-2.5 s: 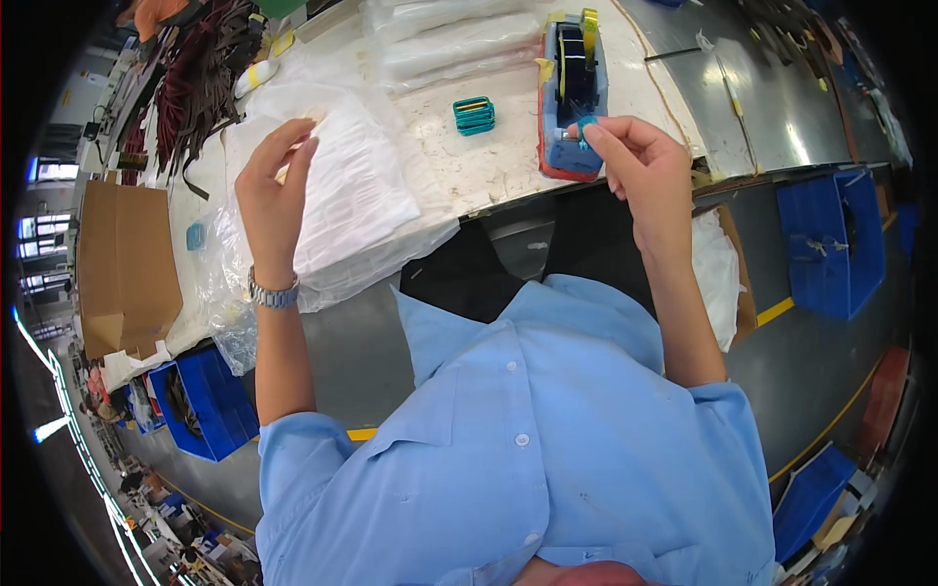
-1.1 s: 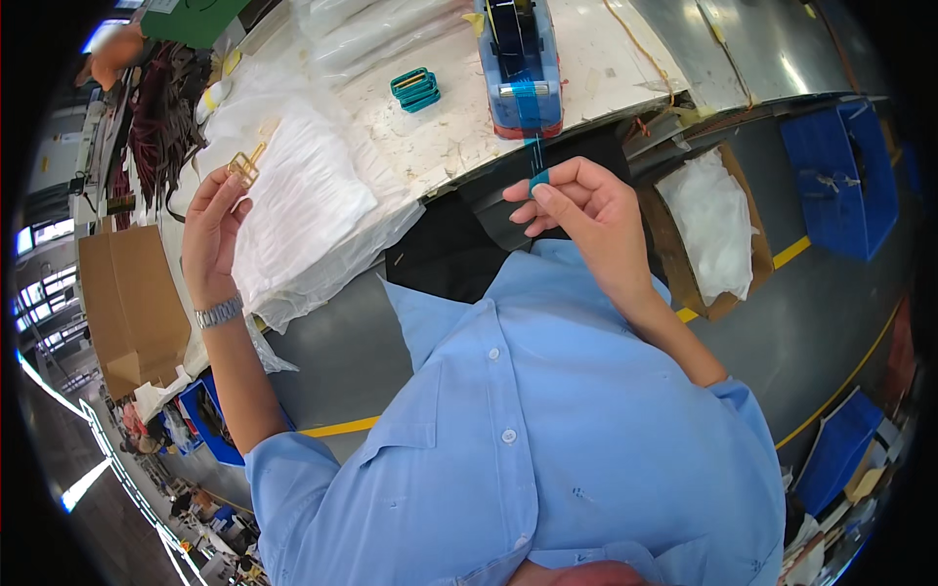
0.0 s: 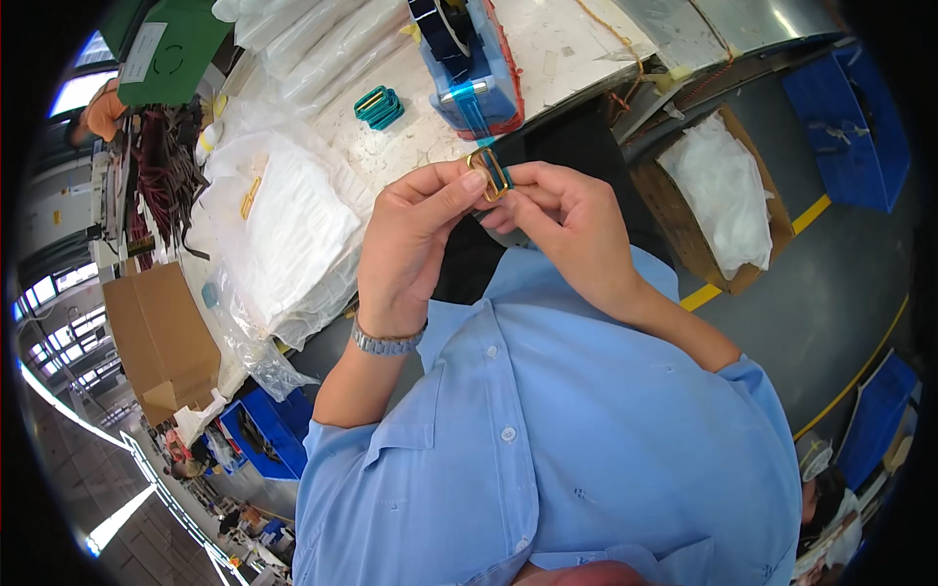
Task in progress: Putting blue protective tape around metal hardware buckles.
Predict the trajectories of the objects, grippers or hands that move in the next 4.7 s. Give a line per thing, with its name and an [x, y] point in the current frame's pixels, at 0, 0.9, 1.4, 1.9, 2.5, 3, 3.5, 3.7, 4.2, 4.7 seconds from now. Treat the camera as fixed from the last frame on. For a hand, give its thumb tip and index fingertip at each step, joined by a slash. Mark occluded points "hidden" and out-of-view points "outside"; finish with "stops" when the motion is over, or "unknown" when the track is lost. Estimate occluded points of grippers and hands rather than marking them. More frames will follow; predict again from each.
gold metal buckle: [488, 174] [494, 168] [498, 167] [487, 159] [482, 140] [480, 157] [485, 157] [482, 152] [476, 136] [494, 143]
blue protective tape strip: [479, 129] [481, 126] [483, 124] [476, 115] [476, 107] [478, 121] [479, 117] [473, 110] [468, 103] [467, 93]
left hand: [470, 174]/[480, 176] [476, 170]/[484, 165] [485, 165]/[503, 160] [478, 155]/[496, 170] [471, 166]/[480, 167] [481, 185]/[483, 174] [483, 152]/[490, 165] [476, 142]/[481, 162] [457, 123]/[457, 147] [487, 177]/[487, 141]
right hand: [511, 197]/[492, 183] [501, 195]/[491, 173] [503, 191]/[492, 176] [504, 210]/[502, 153] [481, 170]/[476, 123] [482, 184]/[481, 156] [510, 183]/[493, 156] [498, 186]/[484, 123] [476, 171]/[472, 120] [489, 166]/[488, 163]

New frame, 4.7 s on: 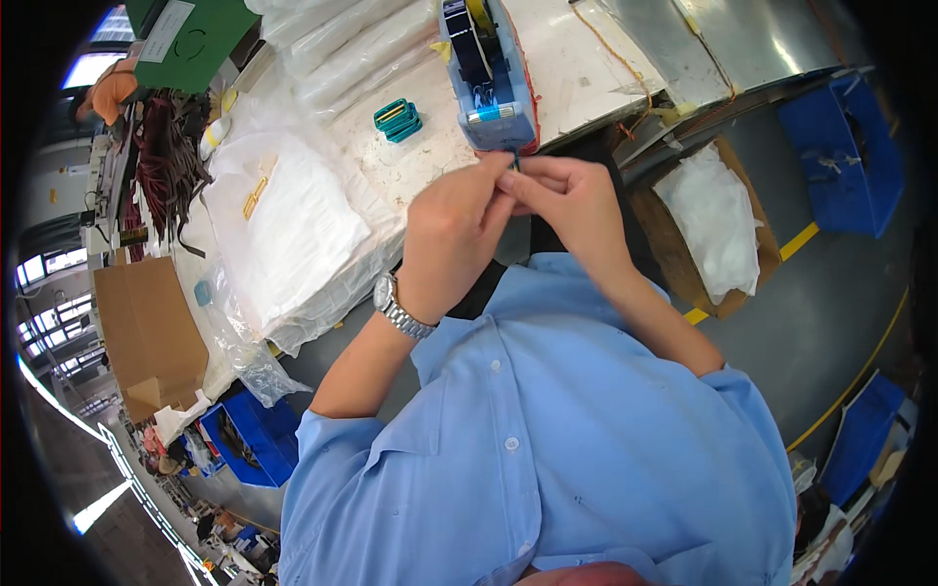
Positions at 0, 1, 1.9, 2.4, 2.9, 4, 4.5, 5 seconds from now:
gold metal buckle: [514, 164] [383, 113] [390, 112] stops
gold metal buckle: [259, 188] [259, 188] [259, 188] [262, 182] [234, 195] [508, 193] stops
blue protective tape strip: [490, 113] hidden [495, 102] [531, 153] [510, 170] [498, 142] stops
left hand: [502, 196]/[506, 162] [385, 131]/[373, 106] [249, 177]/[251, 174] [265, 189]/[261, 183] [234, 191]/[238, 187] [497, 195]/[504, 192] [503, 191]/[507, 191] [505, 186]/[520, 183]
right hand: [505, 186]/[502, 183] [506, 211]/[488, 200] [498, 93]/[512, 104] [543, 177]/[539, 188] [526, 205]/[521, 208] [523, 219]/[503, 198] [514, 211]/[502, 193] [522, 210]/[506, 204]

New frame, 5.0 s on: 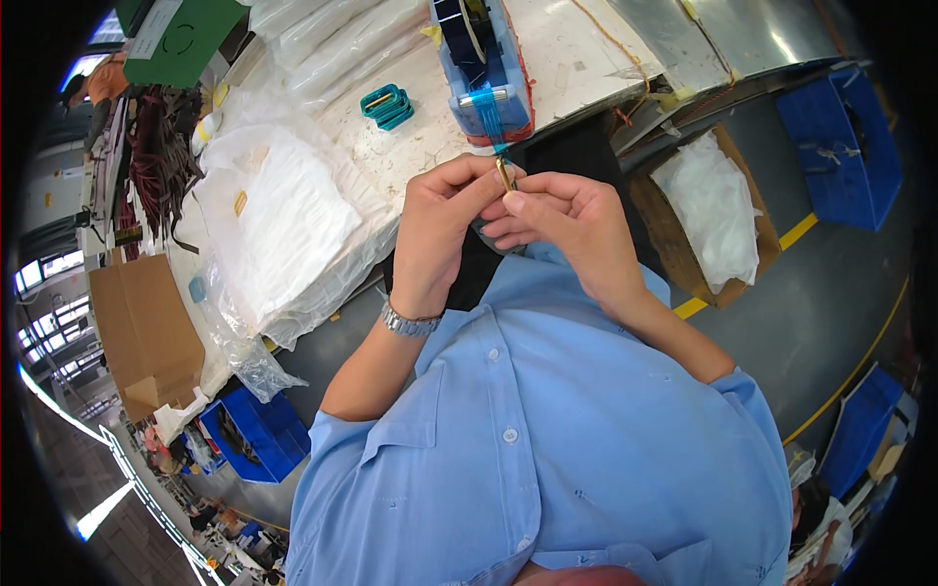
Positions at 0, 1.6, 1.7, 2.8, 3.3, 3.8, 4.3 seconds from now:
gold metal buckle: [506, 174] [501, 173] [501, 176] [487, 153] [486, 156] [487, 143] [495, 126]
blue protective tape strip: [492, 126] [492, 135] [493, 135] [483, 111] [483, 111] [482, 109] [481, 96]
left hand: [498, 173]/[513, 170] [505, 205]/[505, 192] [506, 206]/[506, 193] [481, 132]/[481, 158] [478, 129]/[481, 152] [462, 156]/[457, 138] [491, 161]/[490, 121]
right hand: [515, 197]/[500, 192] [504, 184]/[498, 164] [504, 188]/[500, 170] [486, 181]/[486, 127] [487, 183]/[489, 126] [486, 169]/[481, 128] [495, 139]/[484, 141]

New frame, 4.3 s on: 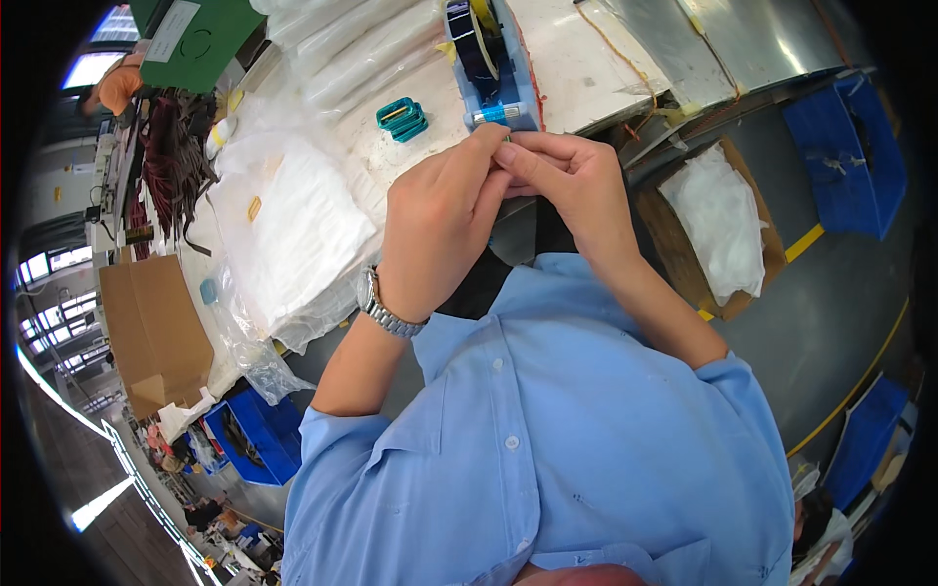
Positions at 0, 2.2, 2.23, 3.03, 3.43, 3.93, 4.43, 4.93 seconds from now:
gold metal buckle: [507, 142] [416, 157] stops
gold metal buckle: [254, 208] [254, 208] [254, 208] [244, 208] [477, 200] [506, 185] stops
blue protective tape strip: [494, 113] [522, 161] [526, 160] [510, 163] [514, 159] [502, 137] stops
left hand: [503, 176]/[502, 138] [343, 203]/[344, 194] [316, 197]/[316, 190] [242, 205]/[243, 203] [446, 203]/[464, 190] [489, 184]/[496, 189] [485, 182]/[496, 185] [491, 177]/[497, 178]
right hand: [507, 154]/[496, 156] [535, 196]/[530, 201] [539, 195]/[534, 201] [524, 198]/[517, 205] [528, 200]/[520, 204] [530, 206]/[518, 203] [528, 205]/[512, 199] [528, 209]/[512, 185]

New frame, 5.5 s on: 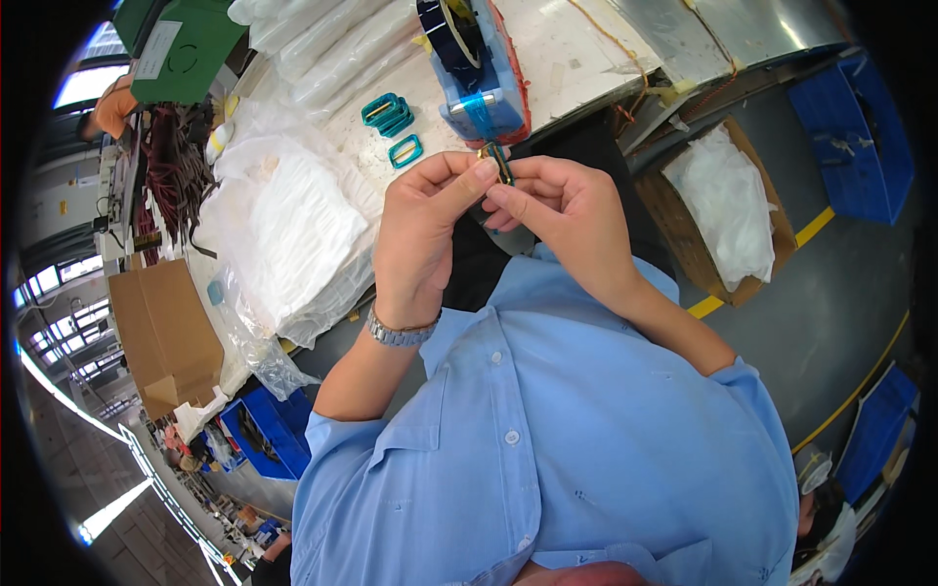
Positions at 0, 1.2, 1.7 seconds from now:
gold metal buckle: [495, 166] [495, 167] [486, 148]
right hand: [500, 193]/[491, 174] [513, 204]/[497, 197] [494, 179]/[484, 129]

